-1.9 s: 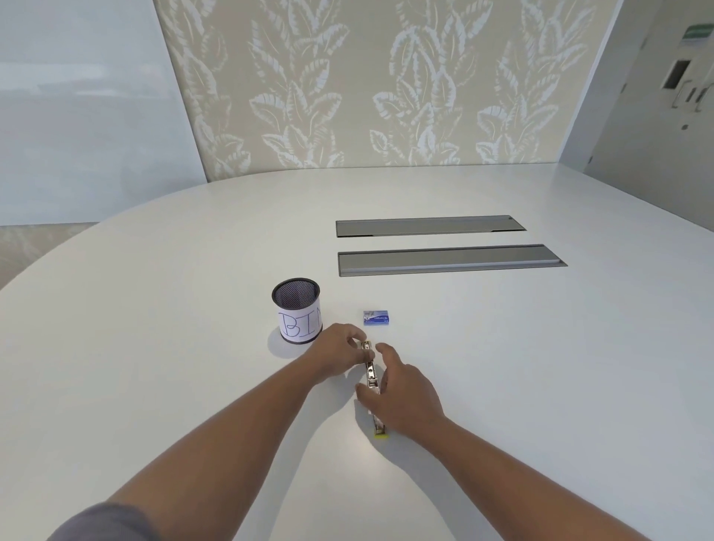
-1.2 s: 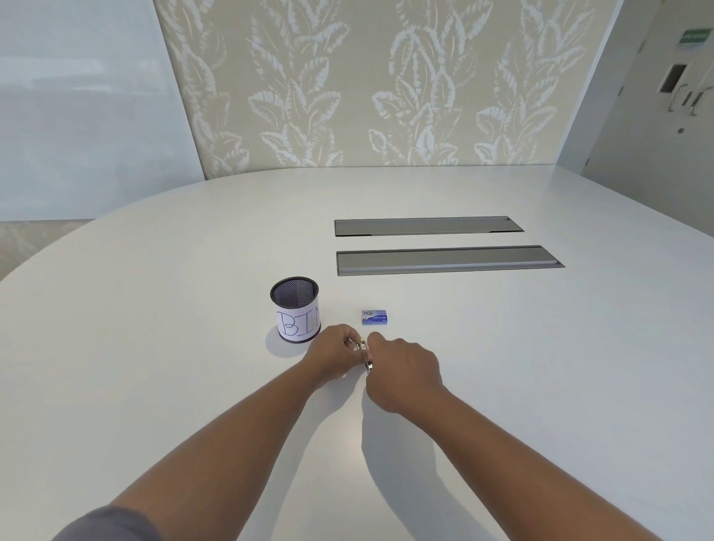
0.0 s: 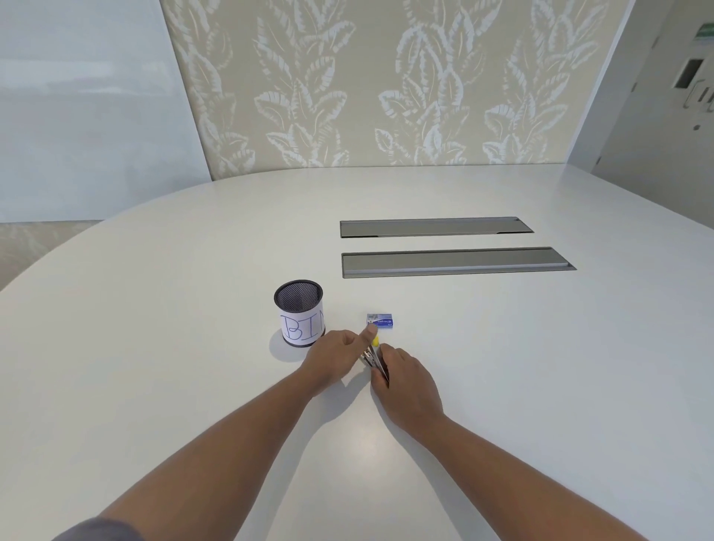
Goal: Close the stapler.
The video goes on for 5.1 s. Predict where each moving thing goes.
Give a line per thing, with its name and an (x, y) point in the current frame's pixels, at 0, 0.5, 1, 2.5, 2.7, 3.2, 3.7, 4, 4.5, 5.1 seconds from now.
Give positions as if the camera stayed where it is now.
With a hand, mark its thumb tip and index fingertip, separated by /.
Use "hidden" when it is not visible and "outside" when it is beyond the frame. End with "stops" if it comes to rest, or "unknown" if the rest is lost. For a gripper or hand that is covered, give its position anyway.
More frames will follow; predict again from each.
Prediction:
left hand: (375, 323)/(357, 359) (375, 338)/(366, 340) (363, 345)/(371, 332) (370, 327)/(360, 352) (368, 325)/(361, 352) (366, 325)/(356, 352) (363, 324)/(356, 354) (357, 330)/(369, 349) (360, 365)/(366, 333) (356, 380)/(356, 353)
right hand: (380, 365)/(381, 366) (385, 361)/(382, 350) (366, 365)/(381, 366) (363, 361)/(388, 380) (364, 362)/(388, 381) (363, 363)/(387, 383) (363, 364)/(386, 383) (363, 363)/(374, 362) (372, 359)/(373, 345) (373, 365)/(372, 345)

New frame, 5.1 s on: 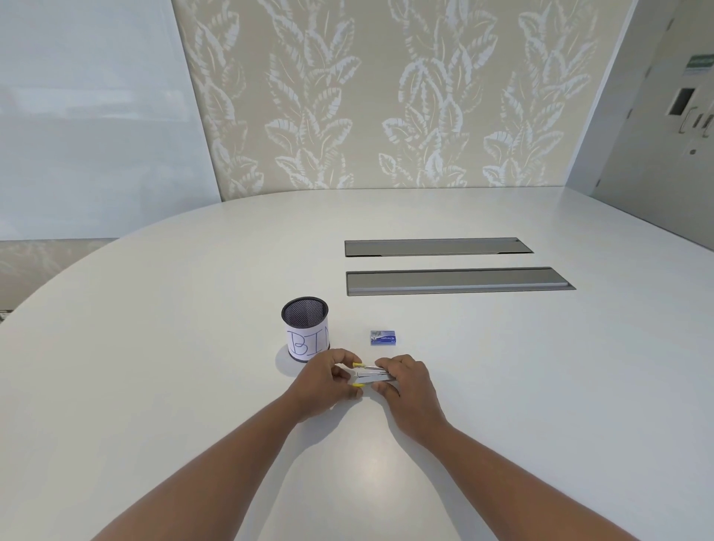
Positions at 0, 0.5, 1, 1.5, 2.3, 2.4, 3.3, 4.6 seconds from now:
left hand: (360, 396)/(361, 369) (360, 399)/(363, 375) (362, 398)/(367, 378) (360, 400)/(358, 385) (361, 401)/(365, 370) (358, 398)/(362, 374) (374, 346)/(376, 372) (369, 345)/(368, 369)
right hand: (377, 382)/(376, 362) (376, 381)/(375, 368) (376, 382)/(375, 373) (376, 383)/(376, 370) (380, 389)/(380, 363) (380, 388)/(378, 366) (382, 374)/(390, 382) (377, 371)/(389, 377)

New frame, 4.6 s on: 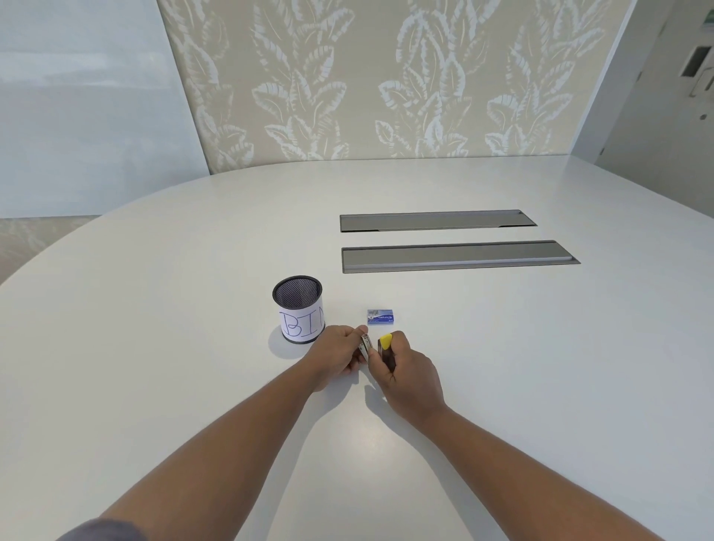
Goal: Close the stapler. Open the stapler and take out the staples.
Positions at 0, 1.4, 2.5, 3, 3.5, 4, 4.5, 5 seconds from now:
metal stapler with yellow tips: (378, 354) (378, 377) (371, 385) stops
left hand: (365, 325)/(365, 351) (369, 345)/(365, 339) (365, 318)/(365, 312) (386, 320)/(377, 305) (383, 324)/(376, 314) (377, 323)/(372, 312) stops
right hand: (374, 353)/(386, 359) (392, 402)/(377, 394) (399, 343)/(397, 328) (395, 322)/(400, 314) (391, 322)/(389, 314) (397, 317)/(391, 310) (402, 315)/(394, 314) (396, 312)/(395, 310)

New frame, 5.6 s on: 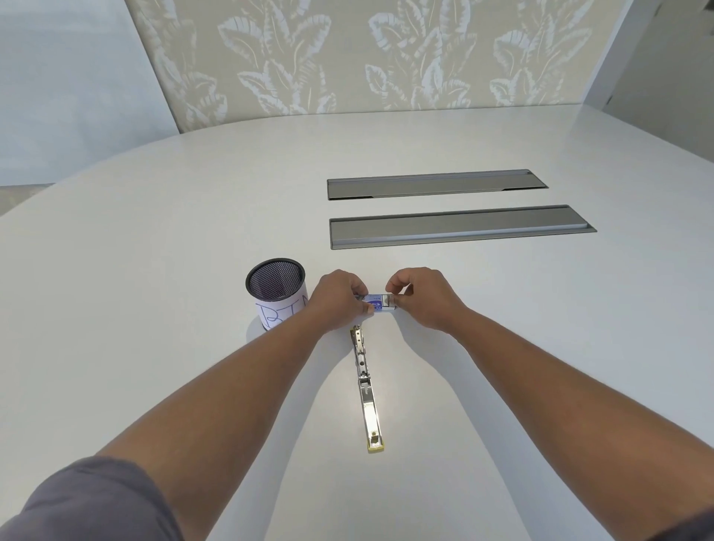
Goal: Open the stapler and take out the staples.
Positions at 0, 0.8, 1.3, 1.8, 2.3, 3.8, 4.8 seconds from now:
short strip of staples: hidden hidden (386, 330) (385, 332) (385, 332) (384, 330) (362, 327)
left hand: (371, 309)/(365, 297) (371, 309)/(364, 297) (371, 310)/(364, 297) (373, 310)/(365, 297) (372, 310)/(365, 298) (355, 309)/(355, 293) (363, 327)/(358, 321)
right hand: (394, 299)/(391, 297) (400, 305)/(395, 303) (393, 330)/(397, 322) (404, 316)/(400, 294) (398, 309)/(391, 307) (394, 322)/(392, 314) (369, 340)/(369, 332)

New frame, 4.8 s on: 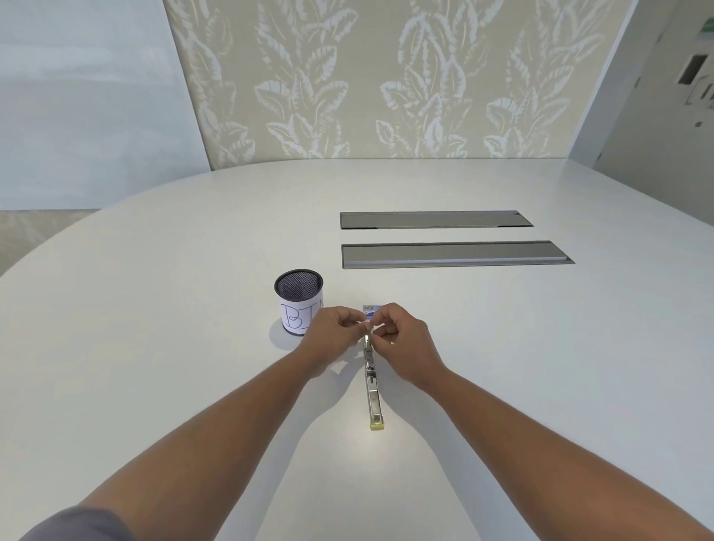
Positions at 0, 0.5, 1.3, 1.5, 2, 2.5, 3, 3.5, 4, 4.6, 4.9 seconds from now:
left hand: (369, 325)/(366, 322) (346, 335)/(364, 329) (348, 336)/(364, 337) (347, 336)/(366, 334) (344, 337)/(365, 336) (349, 336)/(367, 329) (361, 343)/(367, 343) (355, 344)/(361, 339) (354, 329)/(358, 326) (364, 341)/(367, 342) (367, 347)/(371, 347)
right hand: (375, 336)/(375, 327) (363, 352)/(360, 334) (363, 349)/(356, 339) (361, 350)/(356, 334) (363, 354)/(369, 349) (364, 356)/(371, 351) (372, 357)/(377, 353) (372, 370)/(373, 366) stops

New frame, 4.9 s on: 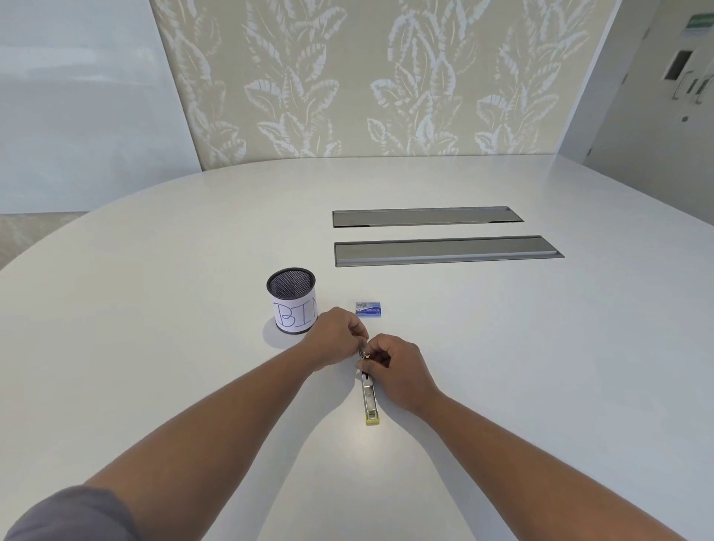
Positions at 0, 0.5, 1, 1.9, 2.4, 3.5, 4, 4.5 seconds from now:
metal stapler with yellow tips: (366, 375) (366, 375) (365, 375) (366, 379) (368, 375) (365, 344) (366, 320) (366, 327)
left hand: (361, 344)/(364, 343) (357, 351)/(353, 330) (356, 337)/(357, 334) (352, 336)/(355, 334) (363, 344)/(357, 339) (358, 340)/(340, 320) (372, 329)/(366, 311) (354, 291)/(357, 319)
right hand: (361, 365)/(367, 360) (364, 365)/(369, 361) (361, 366)/(367, 361) (356, 356)/(357, 360) (355, 368)/(369, 334) (381, 362)/(377, 339) (363, 321)/(359, 310) (347, 338)/(366, 348)

